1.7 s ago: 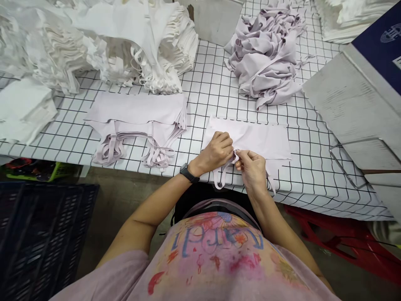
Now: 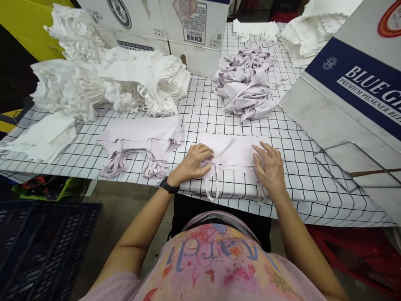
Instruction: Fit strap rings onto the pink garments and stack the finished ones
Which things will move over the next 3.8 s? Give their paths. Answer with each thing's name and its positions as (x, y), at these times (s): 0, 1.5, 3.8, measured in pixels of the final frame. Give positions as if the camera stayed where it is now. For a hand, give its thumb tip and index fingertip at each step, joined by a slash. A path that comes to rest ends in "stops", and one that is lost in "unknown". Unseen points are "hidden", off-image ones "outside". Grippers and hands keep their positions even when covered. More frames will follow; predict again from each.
pale pink camisole top: (233, 153) (236, 153) (116, 200)
left hand: (210, 163)/(214, 160) (199, 136)/(200, 130) (2, 187)/outside
right hand: (255, 155)/(250, 150) (272, 142)/(275, 140) (173, 159)/(180, 154)

